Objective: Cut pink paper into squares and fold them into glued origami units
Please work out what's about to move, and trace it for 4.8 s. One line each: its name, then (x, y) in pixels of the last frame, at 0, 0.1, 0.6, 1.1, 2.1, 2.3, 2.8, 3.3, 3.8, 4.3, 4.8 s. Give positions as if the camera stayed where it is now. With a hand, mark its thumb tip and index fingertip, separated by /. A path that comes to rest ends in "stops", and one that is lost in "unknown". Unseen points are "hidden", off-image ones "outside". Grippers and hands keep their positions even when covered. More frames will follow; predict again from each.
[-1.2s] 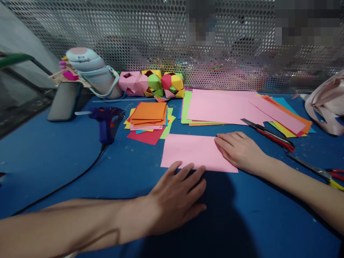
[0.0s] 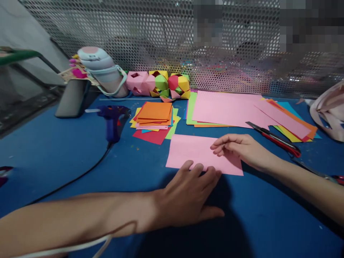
left hand: (224, 218)/(221, 174) (225, 216)/(219, 174) (225, 219)/(221, 174) (225, 218)/(219, 176) (229, 222)/(217, 179) (229, 225)/(217, 178) (229, 222)/(217, 177) (227, 221)/(216, 179) (227, 223)/(216, 178) (229, 227)/(214, 181) (227, 219)/(214, 181)
right hand: (224, 147)/(215, 148) (227, 148)/(218, 150) (213, 168)/(195, 163) (176, 159)/(161, 156) (203, 163)/(190, 147) (194, 160)/(181, 147) (195, 161)/(182, 144) (245, 166)/(232, 146) (205, 158)/(193, 145) (192, 152)/(182, 140) (239, 155)/(225, 144)

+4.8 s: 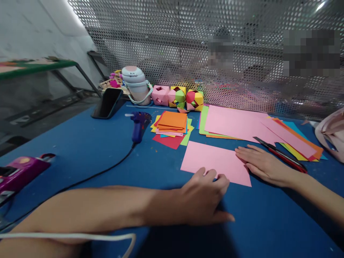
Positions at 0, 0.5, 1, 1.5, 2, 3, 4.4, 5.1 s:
folded pink paper sheet: (216, 162) (217, 164) (225, 150) (213, 155) (213, 154) (215, 154) stops
red and black utility knife: (282, 155) (282, 155) (282, 155) (282, 155) (270, 155) (266, 157) (277, 169) (278, 173)
left hand: (235, 226)/(222, 189) (232, 218)/(221, 191) (218, 181)/(223, 174) (203, 182)/(202, 171) (202, 173)/(205, 151) (199, 171)/(208, 148) (205, 164)/(211, 155) (203, 169)/(214, 164)
right hand: (246, 166)/(233, 155) (233, 157)/(233, 160) (225, 169)/(225, 168) (258, 162)/(253, 159) (269, 158)/(264, 152) (264, 162)/(257, 156) (278, 174)/(266, 167) (278, 180)/(266, 172)

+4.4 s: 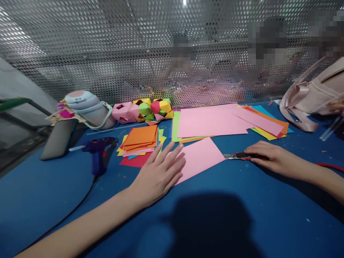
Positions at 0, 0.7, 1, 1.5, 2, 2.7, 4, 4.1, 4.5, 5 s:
red and black utility knife: (249, 156) (250, 160) (250, 160) (251, 161) (250, 161) (250, 158) (248, 156) (248, 155) (248, 154) (258, 159)
left hand: (180, 173)/(186, 161) (181, 178)/(193, 169) (181, 179)/(193, 170) (212, 165)/(219, 159) (214, 171)/(221, 161) (215, 172)/(221, 159) (231, 202)/(230, 167) (233, 205)/(232, 169) (228, 186)/(225, 167) (218, 199)/(218, 174)
right hand: (252, 160)/(242, 156) (253, 165)/(243, 161) (253, 165)/(244, 160) (253, 166)/(242, 159) (256, 168)/(245, 164) (255, 164)/(244, 159) (249, 161)/(243, 153) (250, 161)/(244, 152) (249, 160)/(245, 153) (223, 186)/(212, 167)

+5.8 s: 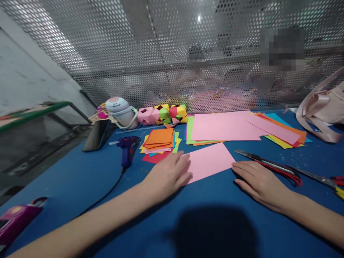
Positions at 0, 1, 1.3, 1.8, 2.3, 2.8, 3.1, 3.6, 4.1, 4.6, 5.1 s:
red and black utility knife: (271, 166) hidden hidden hidden (260, 158) (264, 165) (265, 171) (265, 172) (266, 173) (266, 175) (267, 176)
left hand: (190, 173)/(190, 161) (195, 173)/(195, 150) (195, 174)/(194, 152) (194, 168)/(200, 153) (197, 177)/(202, 176) (195, 167)/(196, 167) (195, 161)/(196, 151) (202, 176)/(212, 170) (218, 173)/(218, 174) (221, 174)/(228, 170) (221, 174)/(229, 170)
right hand: (238, 180)/(230, 170) (233, 153)/(226, 146) (228, 147)/(221, 141) (234, 151)/(229, 152) (256, 160)/(253, 154) (271, 173)/(263, 164) (272, 178)/(261, 168) (273, 180)/(260, 169) (274, 181)/(260, 170) (276, 184)/(262, 174) (276, 184)/(261, 174)

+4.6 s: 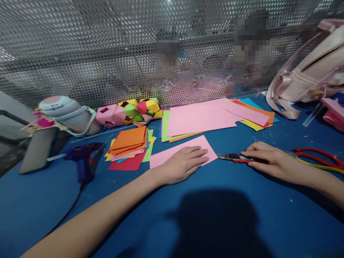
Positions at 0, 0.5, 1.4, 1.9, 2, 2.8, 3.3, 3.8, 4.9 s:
red and black utility knife: (242, 158) (243, 159) (243, 164) (241, 167) (241, 167) (239, 168) (236, 170) (233, 173) (228, 177)
left hand: (200, 166)/(208, 160) (200, 166)/(209, 160) (200, 165)/(207, 159) (200, 165)/(208, 159) (200, 165)/(208, 159) (199, 163)/(209, 158) (199, 163)/(208, 158) (199, 163)/(209, 158) (193, 160)/(201, 160)
right hand: (251, 165)/(239, 158) (250, 165)/(238, 159) (249, 170)/(237, 160) (249, 175)/(235, 164) (249, 175)/(235, 164) (248, 175)/(235, 166) (245, 176)/(233, 172) (242, 178)/(230, 174) (240, 186)/(224, 176)

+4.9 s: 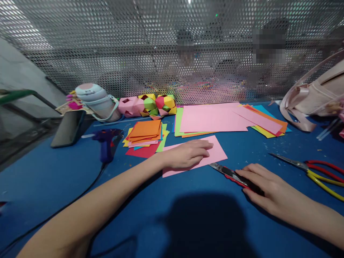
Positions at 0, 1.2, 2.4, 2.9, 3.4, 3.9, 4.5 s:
red and black utility knife: (236, 178) (232, 179) (223, 180) (220, 181) (215, 182) (212, 183) (209, 184)
right hand: (247, 187)/(232, 176) (241, 188)/(229, 178) (231, 189)/(219, 181) (228, 190)/(216, 181) (225, 192)/(212, 182) (220, 192)/(207, 183) (217, 196)/(206, 185)

